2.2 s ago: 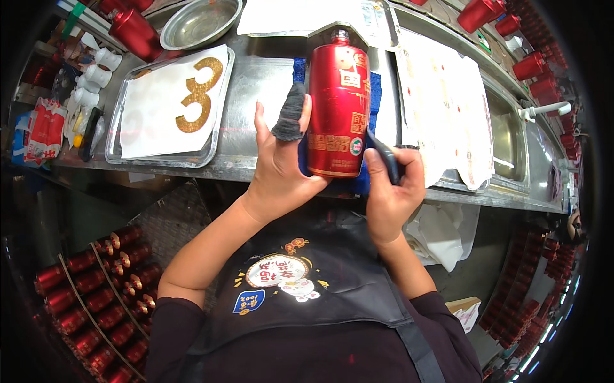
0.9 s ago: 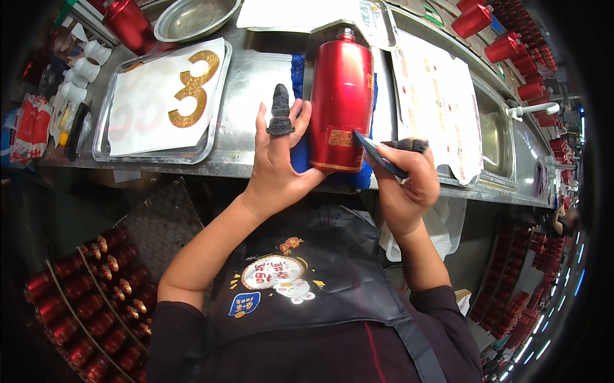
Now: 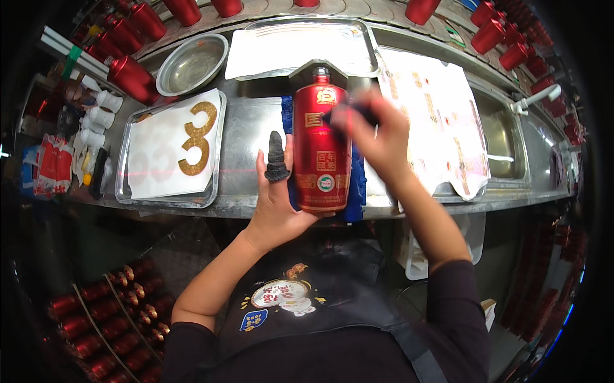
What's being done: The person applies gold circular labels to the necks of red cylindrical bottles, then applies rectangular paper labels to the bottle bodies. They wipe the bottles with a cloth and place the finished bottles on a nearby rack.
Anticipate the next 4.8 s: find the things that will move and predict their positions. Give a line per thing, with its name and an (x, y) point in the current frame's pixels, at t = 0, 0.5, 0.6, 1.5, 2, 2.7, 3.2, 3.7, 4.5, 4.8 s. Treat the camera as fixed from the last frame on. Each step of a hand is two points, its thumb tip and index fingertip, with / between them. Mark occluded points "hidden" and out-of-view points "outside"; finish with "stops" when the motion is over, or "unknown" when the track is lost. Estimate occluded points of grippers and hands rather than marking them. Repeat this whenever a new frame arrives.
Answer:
red bottle with gold lettering: (321, 144) (322, 144) (319, 144) (352, 138) (252, 247) (248, 381) outside outside hidden hidden
dark blue scraper: (347, 115) (377, 193) (360, 197) hidden hidden hidden hidden hidden hidden (393, 230)
left hand: (333, 209)/(293, 138) (322, 230)/(304, 179) (320, 230)/(302, 188) (346, 73)/(329, 75) (184, 216)/(185, 202) outside outside outside (132, 175)/(110, 175) (146, 58)/(118, 71)
right hand: (342, 120)/(343, 110) (370, 183)/(378, 185) (366, 186)/(374, 191) (372, 189)/(386, 148) (319, 269)/(276, 222) (310, 154)/(304, 147) (318, 137)/(308, 128) (348, 162)/(338, 150) (281, 280)/(280, 272) (377, 199)/(377, 194)

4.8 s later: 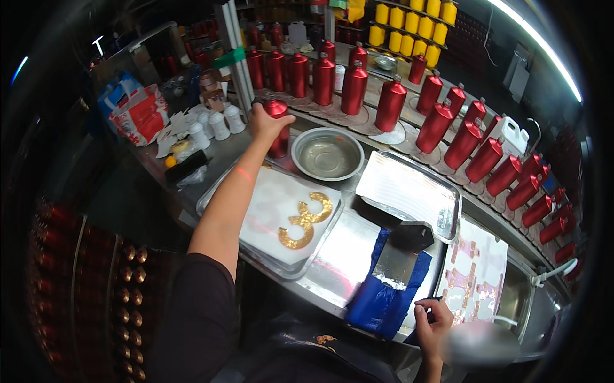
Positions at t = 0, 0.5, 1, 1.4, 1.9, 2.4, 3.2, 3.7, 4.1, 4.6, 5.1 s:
dark blue scraper: (418, 333) hidden hidden hidden (424, 154) (443, 147) (303, 126) (297, 133) (408, 161) hidden hidden
plain red bottle: (277, 128) (268, 157) (335, 216) (368, 236) (361, 230) stops
plain red bottle: (323, 80) (323, 80) (323, 80) (323, 80) (323, 80) (414, 118) (221, 128) stops
plain red bottle: (354, 89) (354, 89) (354, 89) (354, 89) (354, 89) (431, 133) (279, 116) (273, 130) stops
gold C-shaped label: (296, 233) (296, 233) (296, 233) (296, 233) (296, 233) (296, 233) (296, 233) (296, 233) (289, 230) (279, 227) (273, 225)
left hand: (292, 117)/(263, 107) (233, 122)/(245, 124) (326, 179)/(308, 171) (383, 252)/(357, 214) (382, 117)/(364, 93) (425, 123)/(411, 99) (233, 109)/(208, 107) (275, 180)/(267, 177) (281, 248)/(280, 239) (267, 227)/(262, 207) (257, 226)/(237, 204)
right hand: (415, 308)/(417, 305) (400, 291)/(400, 287) (382, 293)/(385, 280) (362, 263)/(384, 221) (414, 128)/(437, 113) (429, 121)/(450, 122) (271, 110)/(298, 94) (267, 122)/(287, 99) (380, 125)/(383, 100) (304, 273)/(300, 247) (301, 250)/(306, 241)

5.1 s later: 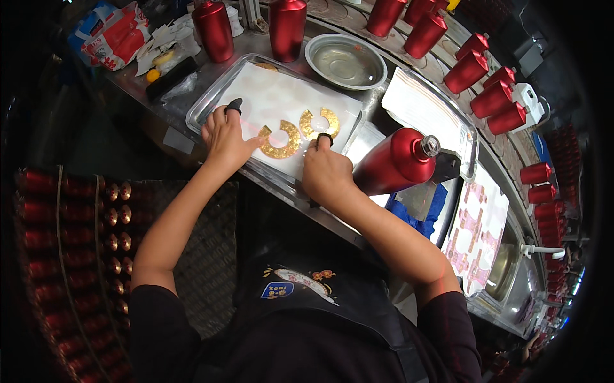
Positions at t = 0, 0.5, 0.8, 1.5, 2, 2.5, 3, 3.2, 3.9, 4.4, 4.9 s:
dark blue scraper: hidden hidden hidden hidden (349, 263) (413, 259) hidden hidden hidden hidden hidden
gold C-shaped label: (279, 140) (254, 113) (251, 110) (227, 96) (344, 178) (403, 206) (417, 154) (419, 156) (421, 160) (418, 163) (414, 163)
left hand: (260, 141)/(235, 116) (238, 109)/(216, 97) (242, 104)/(216, 91) (218, 89)/(208, 81) (323, 155)/(315, 118) (383, 192)/(373, 160) (387, 177)/(370, 131) (403, 193)/(391, 132) (400, 167)/(396, 125) (400, 155)/(394, 125) (403, 157)/(395, 124)
right hand: (312, 171)/(317, 160) (314, 172)/(309, 142) (359, 245)/(351, 211) (387, 243)/(386, 216) (344, 213)/(325, 198) (412, 215)/(409, 195) (432, 155)/(423, 142) (430, 165)/(421, 137) (421, 175)/(427, 142) (426, 174)/(426, 128) (427, 160)/(422, 129)

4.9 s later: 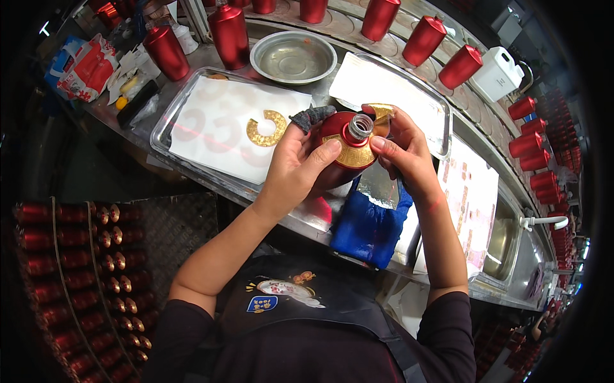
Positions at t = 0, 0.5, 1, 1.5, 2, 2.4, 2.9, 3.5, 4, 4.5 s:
dark blue scraper: hidden hidden hidden hidden (388, 192) (389, 193) (393, 194) hidden hidden (388, 176)
gold C-shaped label: (360, 148) (358, 150) (358, 151) (357, 152) (356, 152) (357, 152) (358, 152) (358, 144) (358, 148) (349, 142)
left hand: (339, 144)/(332, 111) (345, 156)/(333, 113) (342, 148)/(334, 114) (345, 151)/(334, 115) (344, 153)/(332, 116) (343, 154)/(333, 115) (349, 146)/(339, 117) (359, 189)/(350, 156) (352, 186)/(336, 153) (354, 182)/(358, 153)
right hand: (372, 142)/(367, 111) (365, 152)/(362, 118) (371, 145)/(362, 119) (369, 148)/(364, 117) (363, 154)/(362, 117) (365, 152)/(362, 117) (370, 148)/(363, 118) (366, 152)/(365, 118) (366, 146)/(366, 116) (372, 126)/(362, 114)

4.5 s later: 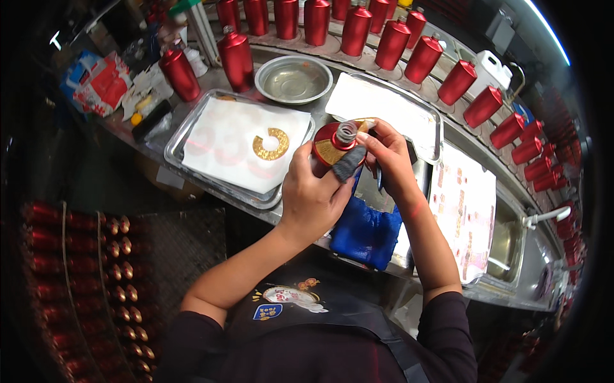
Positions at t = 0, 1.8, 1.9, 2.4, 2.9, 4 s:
plain red bottle: (339, 152) (341, 166) (341, 166) (341, 166) (341, 171) (342, 161)
gold C-shaped label: (342, 148) (344, 157) (344, 157) (345, 157) (361, 148) (355, 139)
left hand: (349, 185)/(349, 157) (346, 166)/(344, 138) (343, 165)/(342, 138) (336, 185)/(333, 159) (456, 322)/(469, 307) (509, 354)/(510, 346)
right hand: (361, 133)/(352, 124) (358, 157)/(355, 137) (358, 158)/(356, 137) (354, 162)/(356, 136) (371, 147)/(367, 135) (369, 140)/(362, 128)

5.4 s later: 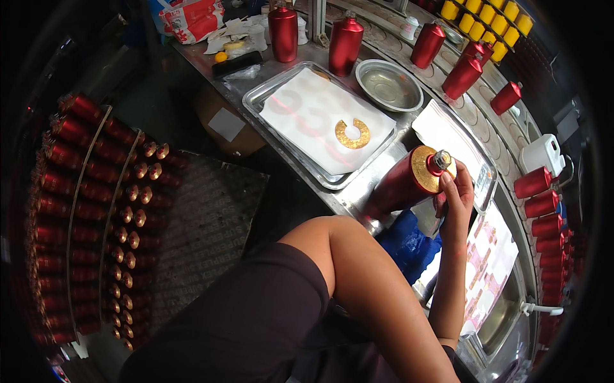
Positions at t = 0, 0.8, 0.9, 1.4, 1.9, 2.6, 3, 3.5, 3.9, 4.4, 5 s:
dark blue scraper: hidden (437, 219) (437, 219) (438, 218) hidden hidden hidden hidden (438, 215) (455, 202) (419, 202)
gold C-shaped label: (433, 169) (423, 172) (423, 172) (416, 178) (415, 179) (413, 177) (412, 178) (412, 177) (415, 179) stops
left hand: outside (400, 201)/(402, 179) (396, 206)/(402, 181) (408, 208)/(426, 155) (415, 197)/(421, 158) (419, 189)/(422, 162) (411, 184)/(416, 156) (416, 189)/(417, 155) (412, 197)/(417, 155) (409, 200)/(416, 157) (409, 208)/(417, 161)
right hand: (445, 174)/(443, 159) (432, 181)/(436, 161) (434, 179)/(437, 161) (434, 179)/(437, 167) (436, 188)/(436, 173) (427, 186)/(431, 169) (423, 192)/(430, 171) (433, 189)/(432, 173) (433, 211)/(448, 194) (451, 191)/(459, 186) (426, 215)/(428, 202)

